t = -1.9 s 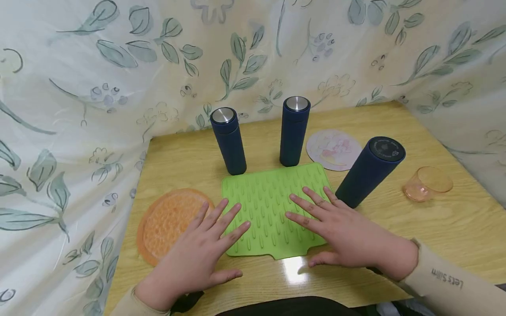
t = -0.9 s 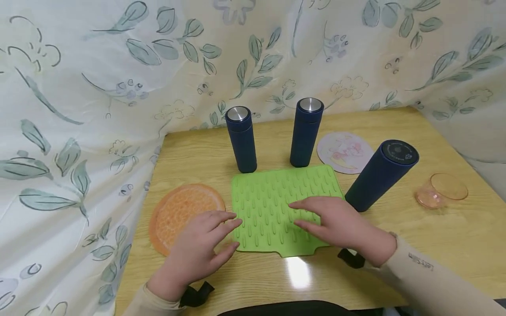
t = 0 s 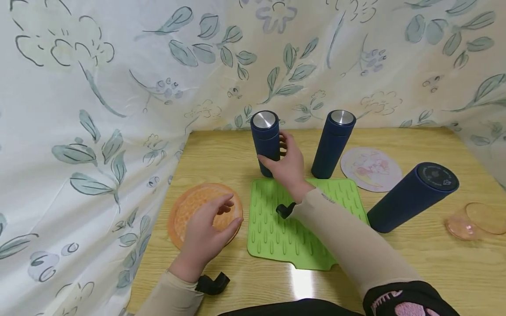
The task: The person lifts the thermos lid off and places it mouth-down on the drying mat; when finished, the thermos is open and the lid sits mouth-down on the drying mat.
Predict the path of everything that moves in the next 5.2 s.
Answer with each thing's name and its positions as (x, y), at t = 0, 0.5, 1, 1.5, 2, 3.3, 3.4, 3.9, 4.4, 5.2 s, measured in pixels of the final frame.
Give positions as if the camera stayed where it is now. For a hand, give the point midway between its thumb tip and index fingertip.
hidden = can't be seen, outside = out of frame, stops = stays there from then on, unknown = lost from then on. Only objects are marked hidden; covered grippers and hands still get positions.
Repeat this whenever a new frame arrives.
small navy thermos body: (268, 153) (294, 181) (310, 212) (311, 212) (310, 212) (311, 212) (310, 211) (313, 208) (331, 182) (289, 151)
small navy lid with steel top: (265, 124) (276, 163) (280, 203) (279, 202) (277, 204) (278, 203) (277, 204) (275, 196) (267, 195) (274, 207)
left hand: (239, 208) (267, 174) (284, 210) (285, 205) (283, 206) (278, 212) (278, 212) (276, 196) (271, 194) (278, 208)
right hand: (270, 143) (293, 180) (302, 212) (303, 212) (302, 213) (301, 213) (301, 213) (308, 210) (328, 177) (289, 146)

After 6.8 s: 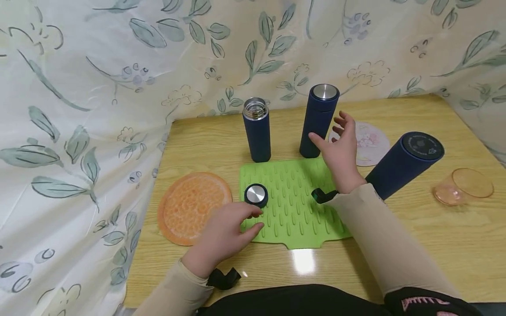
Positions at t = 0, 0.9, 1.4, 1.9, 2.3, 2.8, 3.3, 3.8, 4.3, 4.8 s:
tall navy thermos body: (316, 128) (313, 136) (298, 176) (298, 203) (296, 206) (289, 210) (280, 208) (280, 209) (286, 210) (281, 208)
larger navy lid with steel top: (324, 96) (320, 99) (283, 146) (264, 192) (261, 203) (253, 205) (245, 201) (249, 205) stops
left hand: (264, 221) (271, 216) (256, 170) (267, 201) (264, 208) (257, 209) (253, 199) (256, 210) (258, 201) (254, 208)
right hand: (329, 121) (315, 130) (299, 172) (294, 200) (292, 207) (288, 210) stops

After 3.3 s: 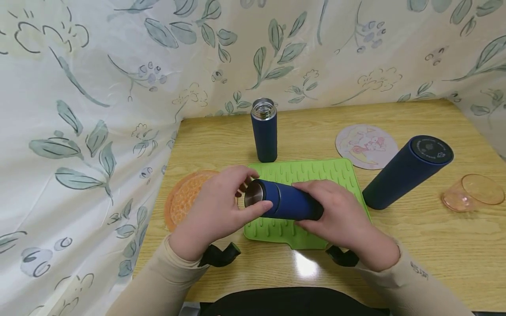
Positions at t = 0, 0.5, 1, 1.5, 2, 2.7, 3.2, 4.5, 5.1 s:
tall navy thermos body: (300, 203) (301, 203) (303, 205) (302, 205) (304, 202) (301, 205) (301, 206) (335, 157) (337, 148)
larger navy lid with steel top: (262, 197) (265, 200) (265, 199) (263, 201) (265, 198) (262, 199) (261, 203) (301, 210) (304, 210)
left hand: (269, 195) (271, 206) (273, 198) (268, 205) (267, 205) (260, 196) (266, 205) (303, 210) (306, 211)
right hand: (297, 205) (299, 206) (298, 207) (299, 208) (301, 206) (300, 208) (301, 209) (340, 159) (341, 148)

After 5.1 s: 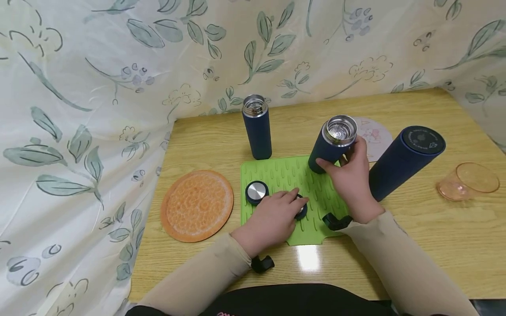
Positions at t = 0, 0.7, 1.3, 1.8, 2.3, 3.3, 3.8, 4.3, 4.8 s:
tall navy thermos body: (331, 146) (320, 127) (314, 122) (310, 124) stops
larger navy lid with steel top: (300, 207) (288, 204) stops
large navy thermos body: (393, 169) (393, 169) (393, 169) (393, 169) (393, 169) (376, 179) (322, 204) (314, 207) (311, 206)
navy lid with black display top: (421, 144) (421, 144) (421, 144) (421, 144) (421, 144) (367, 154) (285, 206) (276, 210) (271, 208)
left hand: (303, 208) (269, 206) (230, 206) (230, 207) (231, 209) (248, 208) (277, 214) (282, 220) (280, 213)
right hand: (335, 145) (325, 127) (321, 120) (326, 132) (402, 169) (374, 176) (318, 205) (309, 208) (304, 209)

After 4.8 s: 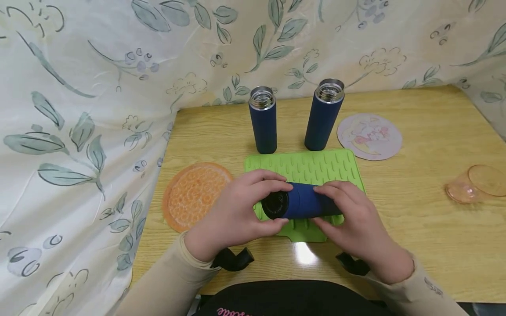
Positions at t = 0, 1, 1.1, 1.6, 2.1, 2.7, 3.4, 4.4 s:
large navy thermos body: (321, 201) (323, 207) (324, 205) (317, 218) (319, 218) (320, 204) (322, 200) (316, 200)
navy lid with black display top: (281, 202) (283, 209) (285, 210) (279, 225) (280, 226) (280, 200) (284, 199) (276, 196)
left hand: (291, 207) (294, 215) (296, 216) (288, 229) (290, 231) (294, 206) (288, 208) (285, 194)
right hand: (315, 203) (320, 207) (322, 206) (318, 216) (319, 218) (323, 205) stops

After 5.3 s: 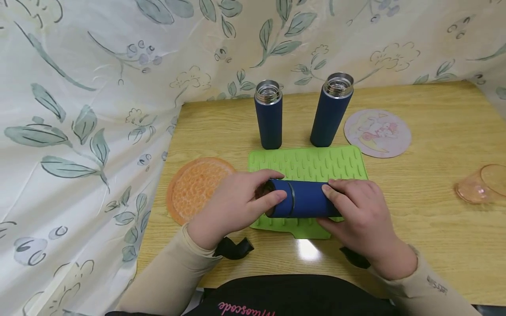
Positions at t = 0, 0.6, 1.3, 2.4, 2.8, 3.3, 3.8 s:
large navy thermos body: (317, 199) (322, 196) (322, 197) (323, 196) (338, 190) (384, 187) hidden
navy lid with black display top: (278, 197) (282, 195) (282, 194) (282, 192) (276, 181) (291, 163) hidden
left hand: (289, 184) (288, 199) (287, 189) (289, 190) (285, 176) (299, 163) unknown
right hand: (323, 201) (326, 198) (330, 199) (336, 199) (357, 195) (387, 190) unknown

